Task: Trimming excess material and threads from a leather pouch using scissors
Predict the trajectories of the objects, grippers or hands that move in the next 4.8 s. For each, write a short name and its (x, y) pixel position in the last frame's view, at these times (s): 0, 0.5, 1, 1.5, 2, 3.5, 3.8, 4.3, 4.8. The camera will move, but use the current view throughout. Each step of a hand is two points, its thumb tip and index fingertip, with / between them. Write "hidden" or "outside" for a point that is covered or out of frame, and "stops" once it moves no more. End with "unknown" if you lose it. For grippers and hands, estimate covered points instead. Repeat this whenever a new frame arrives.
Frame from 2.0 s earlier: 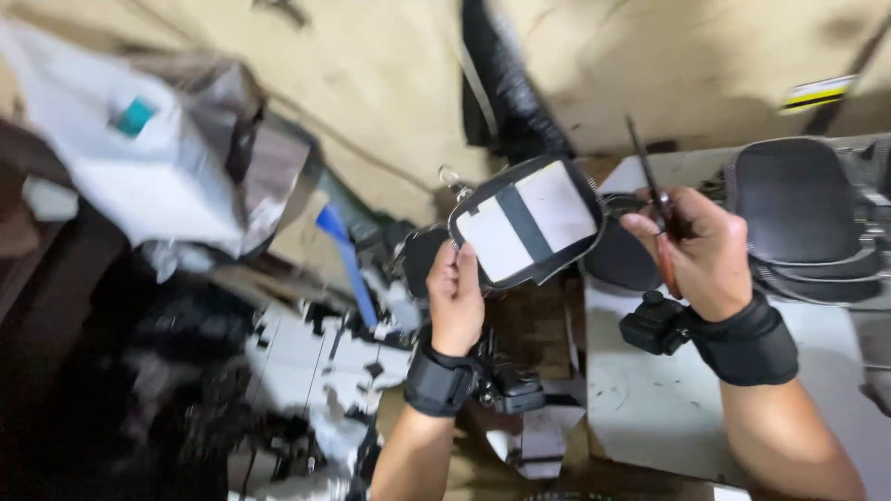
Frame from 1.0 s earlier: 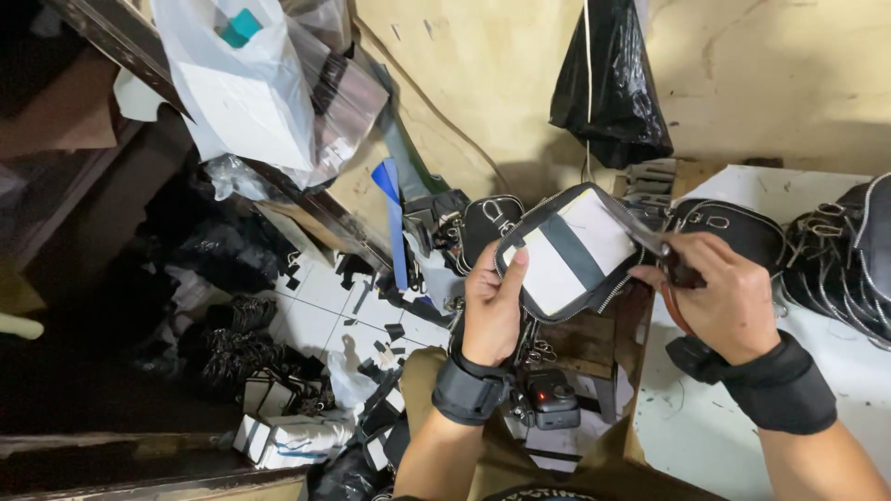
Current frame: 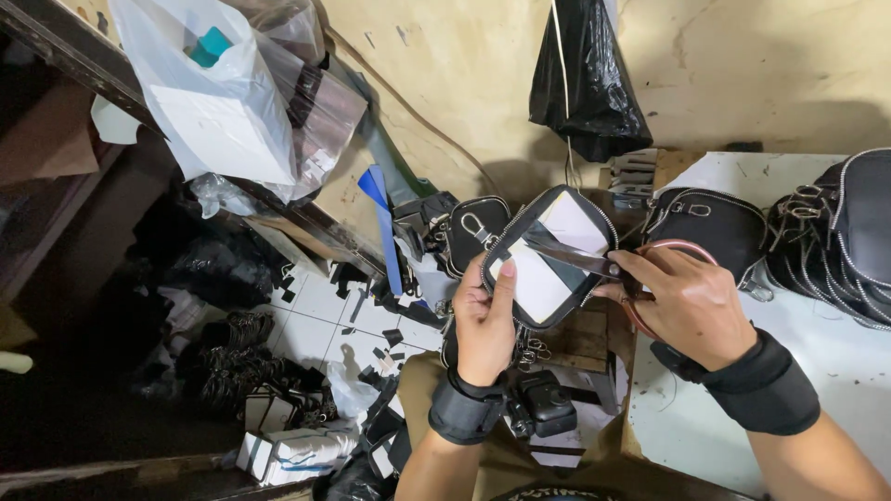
black zippered pouch with white panel: (550, 256) (553, 267) (545, 265) (544, 264) (541, 259) (543, 263) (537, 267) (528, 269) (529, 273)
large scissors with red handles: (613, 269) (612, 269) (617, 271) (620, 266) (617, 264) (628, 260) (657, 246) (640, 251) (637, 249)
left hand: (510, 270)/(513, 253) (519, 275)/(521, 258) (503, 272)/(506, 256) (500, 275)/(503, 257) (495, 282)/(496, 263) (497, 279)/(498, 261) (485, 285)/(487, 263) (480, 290)/(481, 271) (485, 296)/(484, 277)
right hand: (606, 288)/(618, 255) (603, 282)/(615, 253) (609, 291)/(624, 260) (610, 290)/(629, 253) (614, 279)/(627, 247) (611, 275)/(635, 251) (637, 264)/(661, 237) (628, 268)/(645, 238) (626, 269)/(644, 238)

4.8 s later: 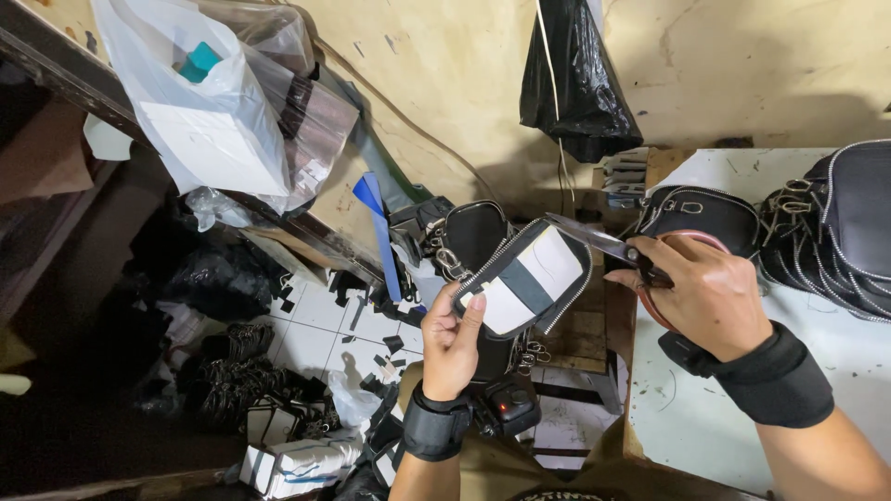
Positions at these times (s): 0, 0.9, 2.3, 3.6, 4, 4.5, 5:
left hand: (480, 302)/(479, 284) (479, 302)/(478, 281) (474, 300)/(476, 281) (478, 302)/(479, 282) (480, 303)/(480, 283) (478, 301)/(481, 280) (466, 287)/(466, 268)
right hand: (620, 273)/(637, 242) (619, 275)/(639, 245) (643, 265)/(632, 239) (639, 267)/(633, 240) (628, 261)/(634, 244) (630, 269)/(633, 245) (616, 273)/(634, 247)

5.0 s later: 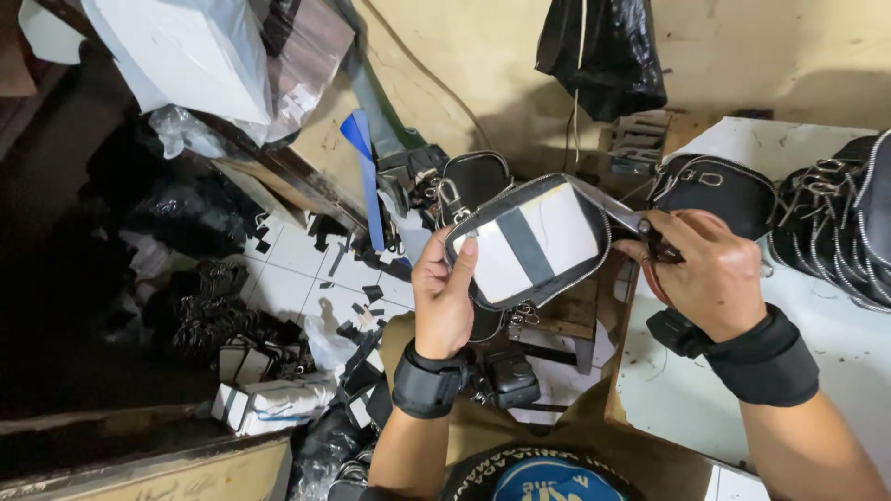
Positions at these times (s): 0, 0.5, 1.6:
large scissors with red handles: (645, 227) (643, 231) (632, 244)
right hand: (628, 243)/(652, 216) (622, 248)/(647, 216) (597, 257)/(622, 229)

